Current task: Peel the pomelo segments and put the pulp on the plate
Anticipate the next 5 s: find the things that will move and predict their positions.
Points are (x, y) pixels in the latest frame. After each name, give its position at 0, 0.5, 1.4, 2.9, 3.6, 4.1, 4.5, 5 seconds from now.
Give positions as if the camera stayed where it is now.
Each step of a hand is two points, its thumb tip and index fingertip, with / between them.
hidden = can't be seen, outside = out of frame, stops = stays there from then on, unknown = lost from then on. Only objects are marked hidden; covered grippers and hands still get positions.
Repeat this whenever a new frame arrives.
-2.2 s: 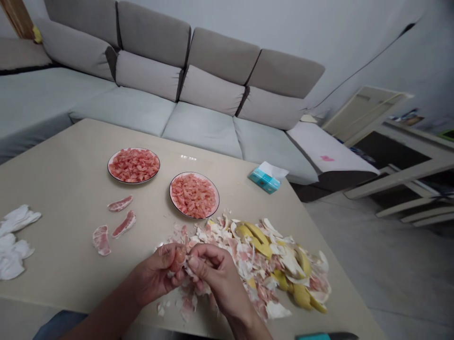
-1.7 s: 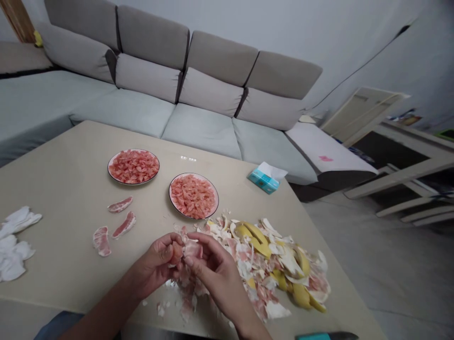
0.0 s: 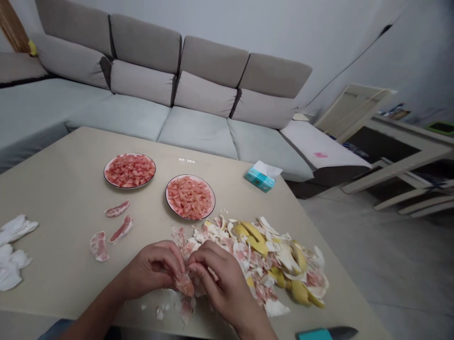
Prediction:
pink pomelo segment: (183, 282) (173, 268) (181, 273) (178, 257) (174, 256) (177, 257) (173, 254) (171, 247)
left hand: (182, 289)/(180, 285) (182, 279)/(181, 272) (179, 265)/(188, 270) (181, 262)/(185, 254) (185, 264)/(183, 254) (182, 259)/(182, 254) (177, 249)/(178, 248) (178, 248)/(178, 240)
right hand: (197, 259)/(191, 265) (207, 253)/(203, 258) (191, 266)/(185, 268) (207, 263)/(201, 268) (186, 263)/(184, 260) (190, 258)/(185, 255) (196, 248)/(190, 256) (198, 221)/(201, 211)

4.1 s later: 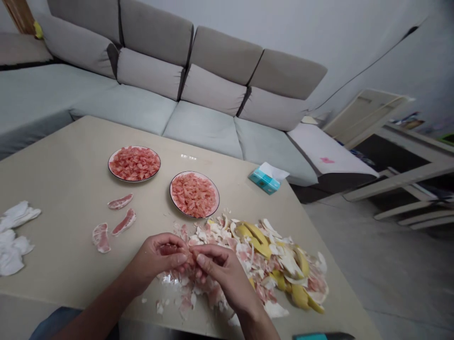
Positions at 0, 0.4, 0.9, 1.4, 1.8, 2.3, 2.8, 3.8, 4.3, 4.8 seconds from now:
pink pomelo segment: (182, 254) (178, 251) (176, 243) (175, 248) (176, 251) (176, 249) (176, 252) stops
left hand: (188, 257)/(186, 252) (182, 247)/(182, 245) (183, 246)/(182, 237) (182, 251)/(186, 247) (186, 256)/(186, 250) (185, 251)/(184, 246) (186, 256)/(189, 251) stops
right hand: (195, 257)/(189, 253) (203, 247)/(195, 255) (204, 220)/(206, 209) (188, 251)/(185, 245) (190, 253)/(188, 254) (196, 247)/(196, 249) (190, 255)/(187, 254) (194, 252)/(191, 254) stops

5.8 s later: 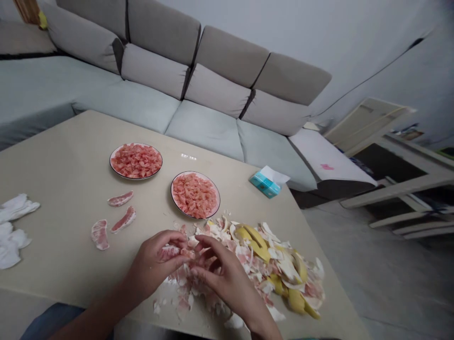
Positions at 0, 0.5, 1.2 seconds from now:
right hand: (194, 266)/(193, 247) (192, 255)/(189, 252) (190, 251)/(187, 252)

